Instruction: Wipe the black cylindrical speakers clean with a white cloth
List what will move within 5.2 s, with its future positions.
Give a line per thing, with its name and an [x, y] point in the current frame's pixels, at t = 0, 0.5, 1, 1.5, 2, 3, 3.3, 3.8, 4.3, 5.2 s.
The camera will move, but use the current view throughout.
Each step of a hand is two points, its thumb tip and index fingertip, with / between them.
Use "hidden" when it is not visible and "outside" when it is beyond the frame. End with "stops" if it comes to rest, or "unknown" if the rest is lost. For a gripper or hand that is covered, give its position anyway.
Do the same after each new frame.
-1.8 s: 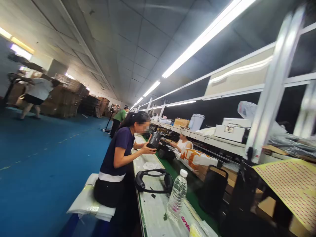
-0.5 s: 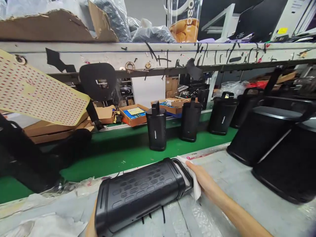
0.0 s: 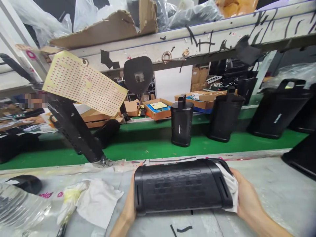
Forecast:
black cylindrical Merkury speaker: [182, 186] [184, 192] [182, 200] [185, 202] [185, 202] [183, 204] [183, 204] [185, 204] stops
white wiping cloth: [233, 179] [236, 178] [201, 184] [188, 200] [242, 196] [247, 197] [247, 197] [245, 196] [246, 196] [193, 192]
left hand: [133, 172]/[143, 165] [144, 197]/[144, 168] [162, 225]/[147, 171] [163, 222]/[148, 171] [162, 225]/[148, 173] [160, 228]/[149, 178] [159, 231]/[150, 178] [162, 229]/[150, 177] [159, 232]/[150, 178] [162, 230]/[150, 176]

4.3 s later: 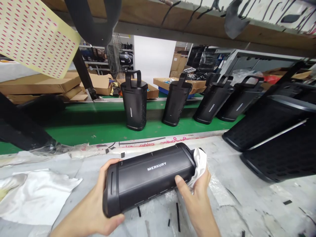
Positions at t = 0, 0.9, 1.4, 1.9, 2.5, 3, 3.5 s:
black cylindrical Merkury speaker: [150, 179] [150, 178] [162, 189] [167, 188] [166, 182] [165, 181] [168, 186]
white wiping cloth: [199, 165] [158, 169] [191, 167] [217, 165] [214, 150] [223, 162] [236, 182]
left hand: [121, 211]/[116, 160] [124, 210]/[116, 159] [120, 220]/[124, 171] [124, 215]/[130, 172] [131, 203]/[122, 164] [127, 192]/[131, 184] [146, 212]/[130, 163]
right hand: [181, 172]/[198, 156] [146, 190]/[140, 167] unknown

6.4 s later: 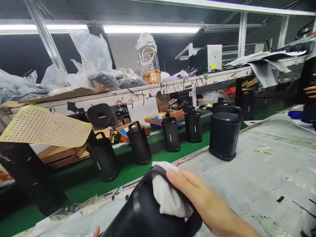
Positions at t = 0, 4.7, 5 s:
black cylindrical Merkury speaker: [146, 214] [138, 199] [141, 200]
white wiping cloth: [168, 193] [171, 177] [172, 150]
right hand: [164, 163]/[157, 177] [163, 164]/[165, 175] [170, 164]/[169, 159]

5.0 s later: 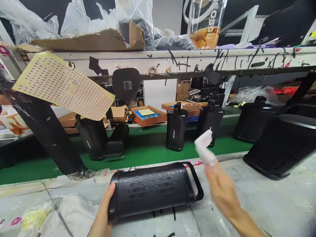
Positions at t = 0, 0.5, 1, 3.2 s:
black cylindrical Merkury speaker: [154, 191] [158, 189] hidden [164, 201]
white wiping cloth: [205, 149] [168, 184] [148, 227] hidden
left hand: [114, 181]/[117, 175] [107, 183]/[117, 177] unknown
right hand: [201, 166]/[196, 158] [159, 208]/[148, 190] outside/[136, 233] unknown

